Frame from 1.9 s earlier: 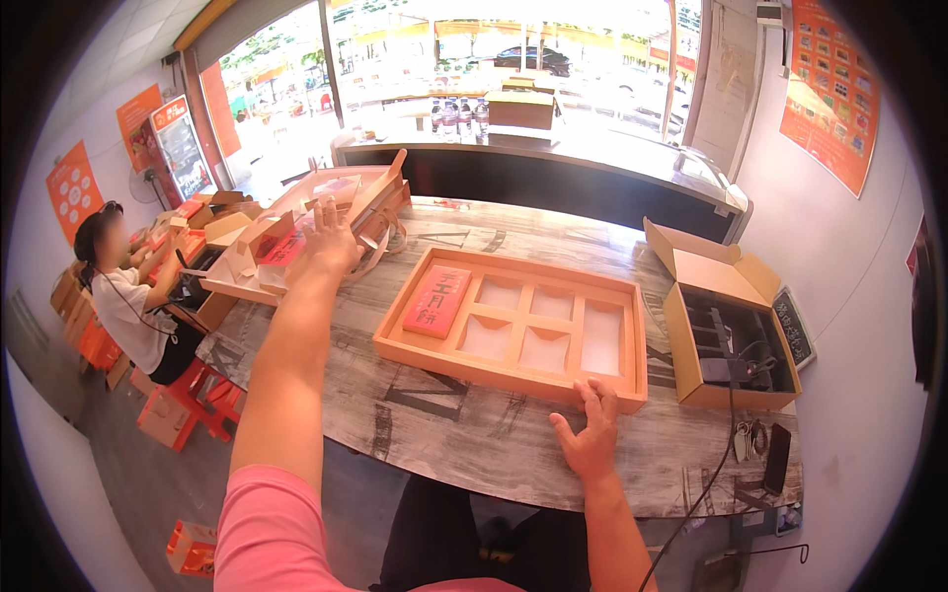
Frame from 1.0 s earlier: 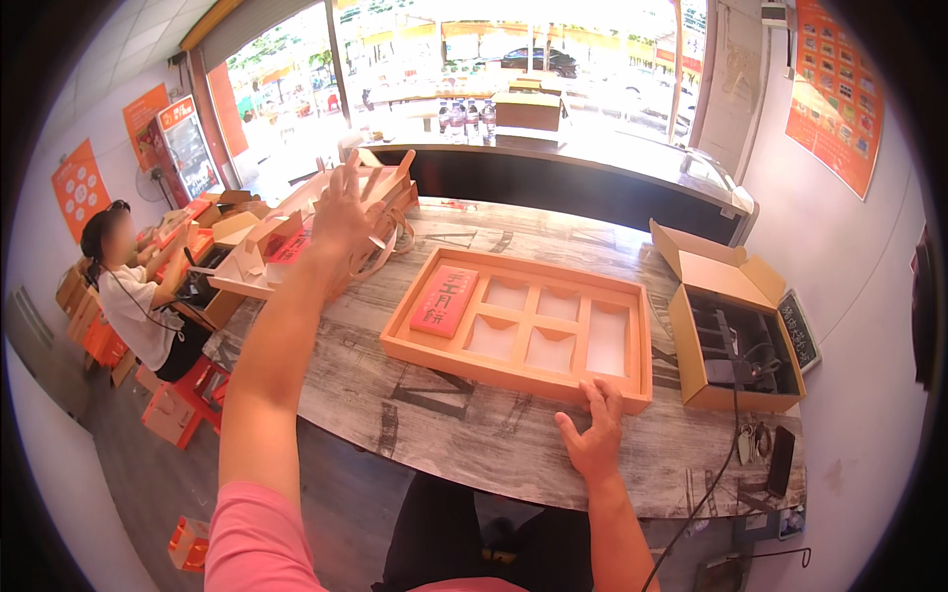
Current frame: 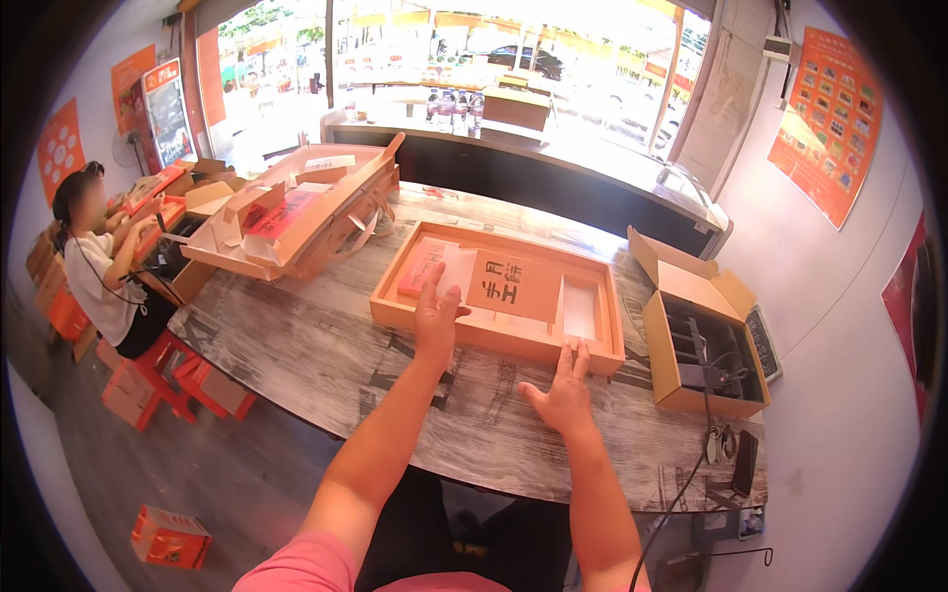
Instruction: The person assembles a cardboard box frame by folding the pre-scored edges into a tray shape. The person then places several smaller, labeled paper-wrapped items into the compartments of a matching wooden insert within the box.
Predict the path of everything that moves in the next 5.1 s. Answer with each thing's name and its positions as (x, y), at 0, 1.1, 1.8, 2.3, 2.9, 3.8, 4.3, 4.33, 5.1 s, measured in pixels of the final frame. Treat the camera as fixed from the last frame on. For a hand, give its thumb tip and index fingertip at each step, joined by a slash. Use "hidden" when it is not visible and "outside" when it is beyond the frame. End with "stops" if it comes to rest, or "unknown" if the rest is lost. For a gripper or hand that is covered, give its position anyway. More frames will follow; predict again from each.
small kraft carton with red diamond label: (504, 283) (514, 391) (520, 380) (515, 380) stops
left hand: (455, 289)/(444, 265) (496, 337)/(503, 327) (506, 347)/(515, 333) (504, 345)/(510, 338) (505, 347)/(510, 331) (501, 348)/(509, 338) (511, 358)/(510, 340) stops
right hand: (523, 387)/(571, 344) (538, 374)/(532, 345) (549, 367)/(549, 346) (543, 369)/(548, 347) (542, 367)/(554, 349) (541, 366)/(545, 349) stops

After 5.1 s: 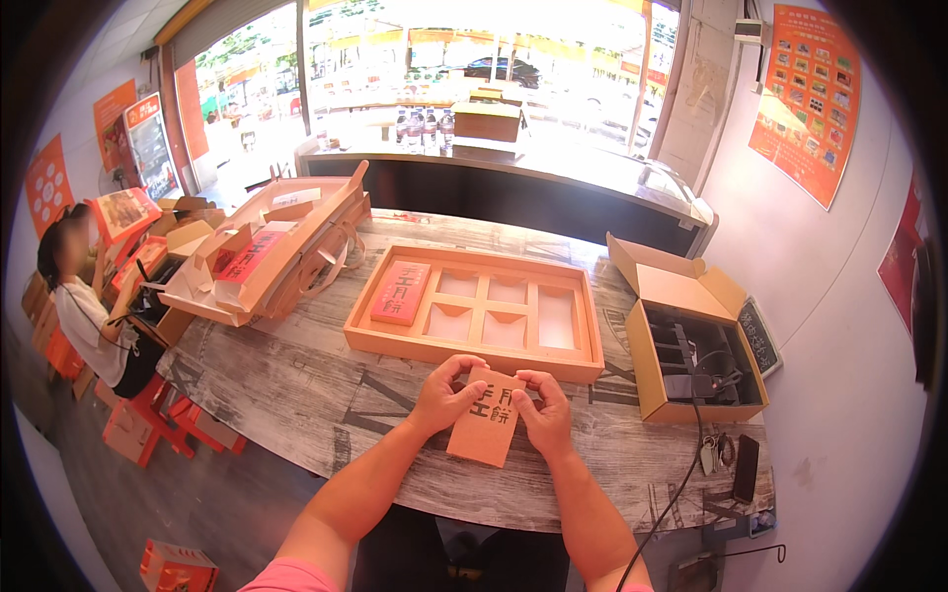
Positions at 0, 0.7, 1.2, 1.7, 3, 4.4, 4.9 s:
small kraft carton with red diamond label: (487, 414) (516, 386) (509, 400) (498, 405) stops
left hand: (484, 385)/(481, 365) (492, 404)/(490, 366) (492, 400)/(491, 361) (488, 398)/(492, 372) (486, 390)/(479, 379) (485, 401)/(479, 392) (484, 390)/(483, 382)
right hand: (516, 391)/(518, 376) (550, 373)/(527, 377) (527, 391)/(540, 362) (519, 400)/(514, 384) (519, 395)/(525, 388) (519, 407)/(525, 403) (515, 402)/(525, 391)

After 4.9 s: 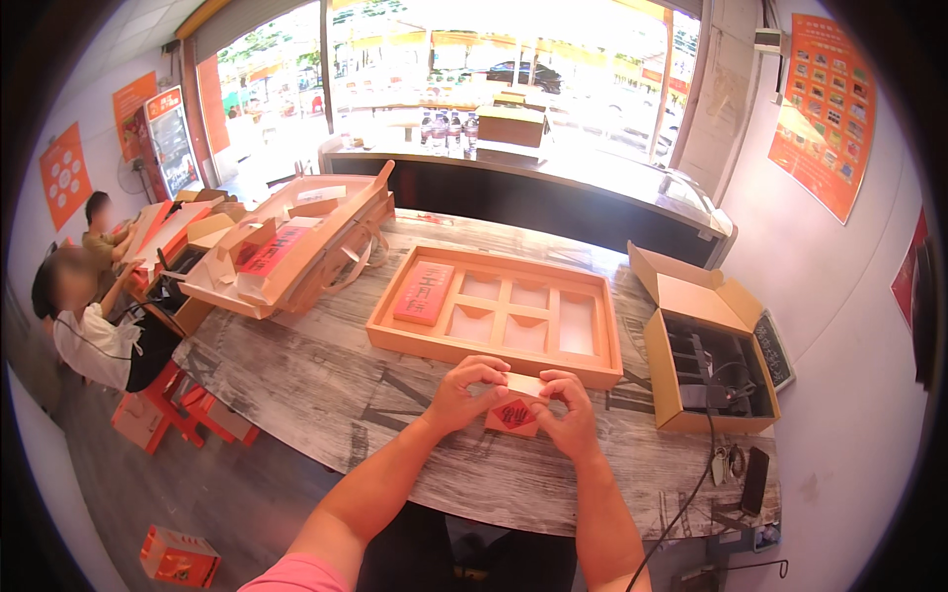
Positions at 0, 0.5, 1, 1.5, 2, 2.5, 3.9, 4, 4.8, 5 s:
small kraft carton with red diamond label: (515, 407) (519, 403) (517, 403) (538, 410) (540, 425) (540, 381) (470, 313) stops
left hand: (504, 393)/(503, 385) (506, 398)/(506, 379) (505, 395)/(509, 383) (496, 403)/(503, 390) (507, 441)/(503, 418) (514, 416)/(499, 389) (452, 323)/(452, 309) (452, 324)/(452, 310) (466, 337)/(470, 329) (446, 319)/(449, 304)
right hand: (534, 405)/(545, 395) (533, 409)/(545, 389) (533, 411)/(544, 388) (557, 387)/(559, 382) (558, 388)/(550, 389) (582, 376)/(567, 369) (535, 393)/(545, 371) stops

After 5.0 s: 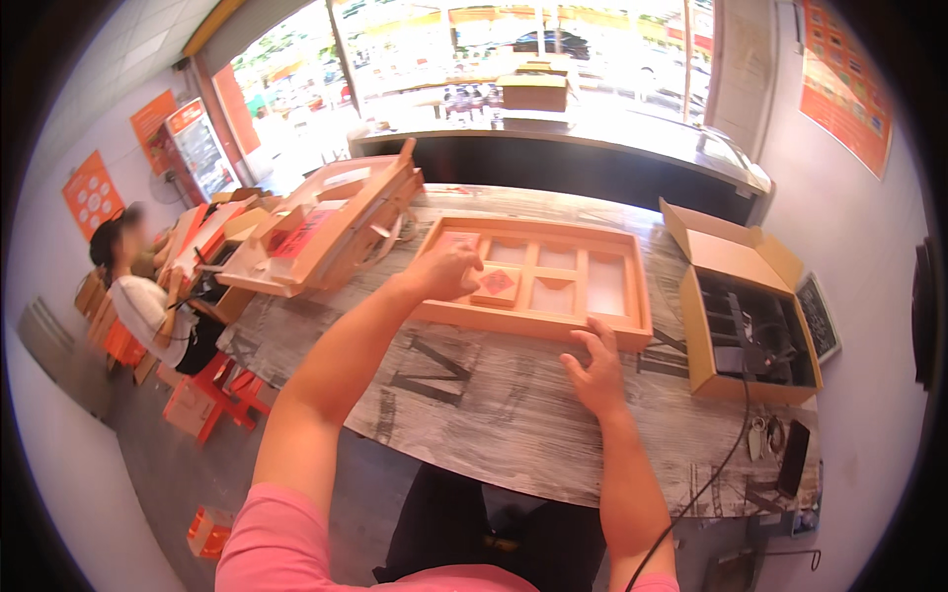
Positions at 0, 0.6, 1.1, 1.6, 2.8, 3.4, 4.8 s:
small kraft carton with red diamond label: (281, 231) (280, 232) (279, 233) (311, 144) (554, 368) (538, 378) (533, 387)
left hand: (471, 285)/(474, 270) (273, 249)/(269, 247) (270, 256)/(251, 234) (288, 188)/(276, 171) (536, 343)/(534, 311) (536, 339)/(538, 339) (542, 346)/(538, 334)
right hand: (566, 358)/(574, 337) (568, 357)/(575, 336) (569, 358)/(576, 337) (563, 357)/(573, 333) (565, 353)/(584, 318) (575, 353)/(574, 340) (574, 356)/(574, 355)

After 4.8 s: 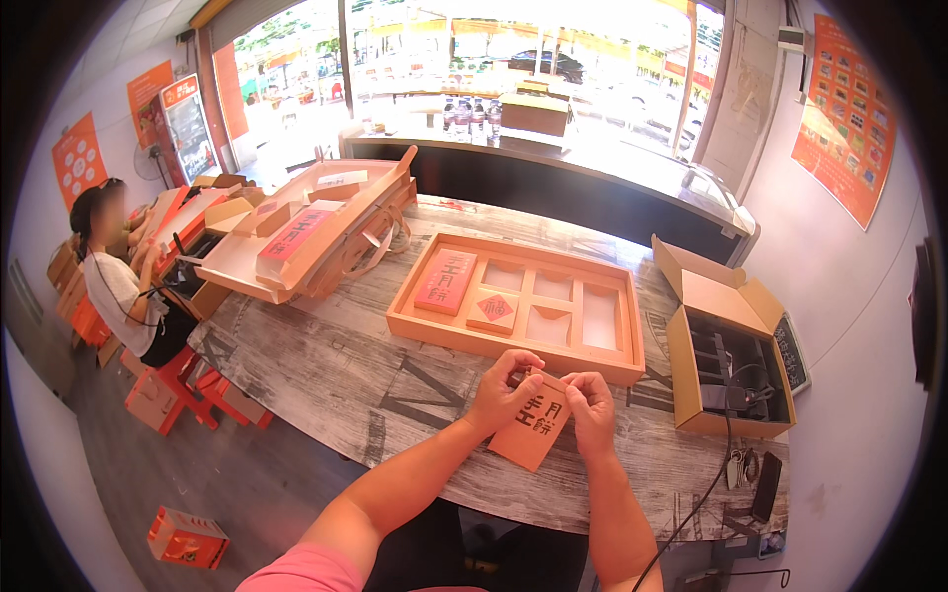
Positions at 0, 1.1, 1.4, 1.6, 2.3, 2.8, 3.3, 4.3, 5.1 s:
small kraft carton with red diamond label: (535, 419) (561, 404) (573, 401) (569, 387) (554, 390) (545, 397) stops
left hand: (541, 376)/(537, 364) (532, 385)/(550, 358) (541, 412)/(561, 363) (545, 406)/(552, 361) (540, 385)/(537, 342) (540, 386)/(537, 375) (540, 382)/(527, 355) (535, 380)/(532, 373) (526, 366)/(527, 362)
right hand: (570, 387)/(571, 387) (585, 378)/(582, 372) (595, 375)/(586, 372) (606, 369)/(589, 367) (572, 389)/(580, 365) (562, 392)/(570, 375) (560, 390)/(578, 370) (568, 392)/(574, 385) (562, 399)/(572, 367)

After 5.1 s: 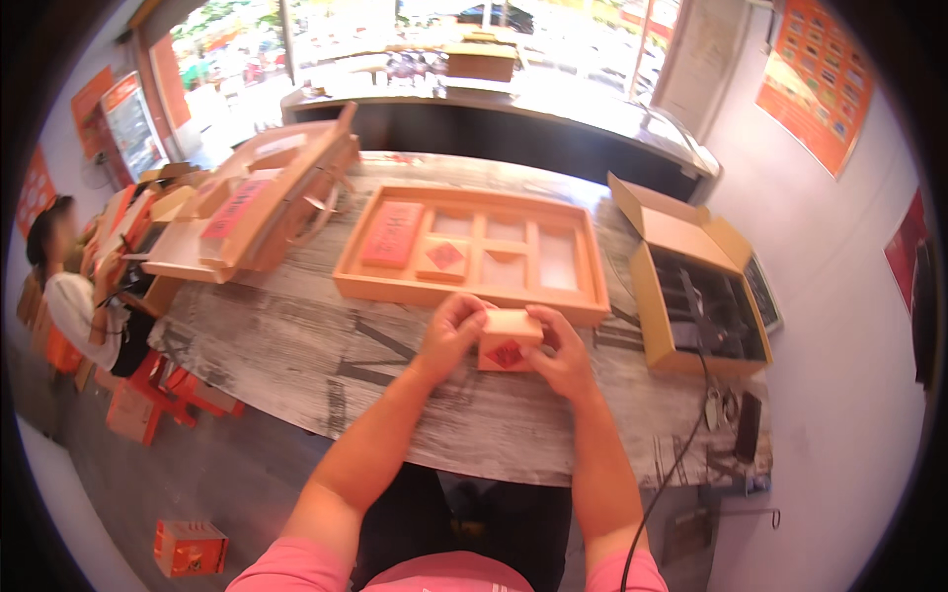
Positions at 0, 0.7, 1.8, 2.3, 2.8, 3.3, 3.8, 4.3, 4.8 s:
small kraft carton with red diamond label: (508, 343) (518, 314) (463, 278) (452, 275) (460, 231) (440, 211) (464, 227) stops
left hand: (484, 315)/(485, 310) (479, 312)/(470, 286) (476, 313)/(439, 281) (467, 307)/(430, 278) (468, 261)/(437, 229) (437, 230)/(434, 204) (454, 250)/(459, 223) stops
right hand: (526, 347)/(533, 311) (533, 332)/(542, 324) (508, 350)/(518, 325) (517, 339)/(529, 314) (528, 334)/(538, 328) stops

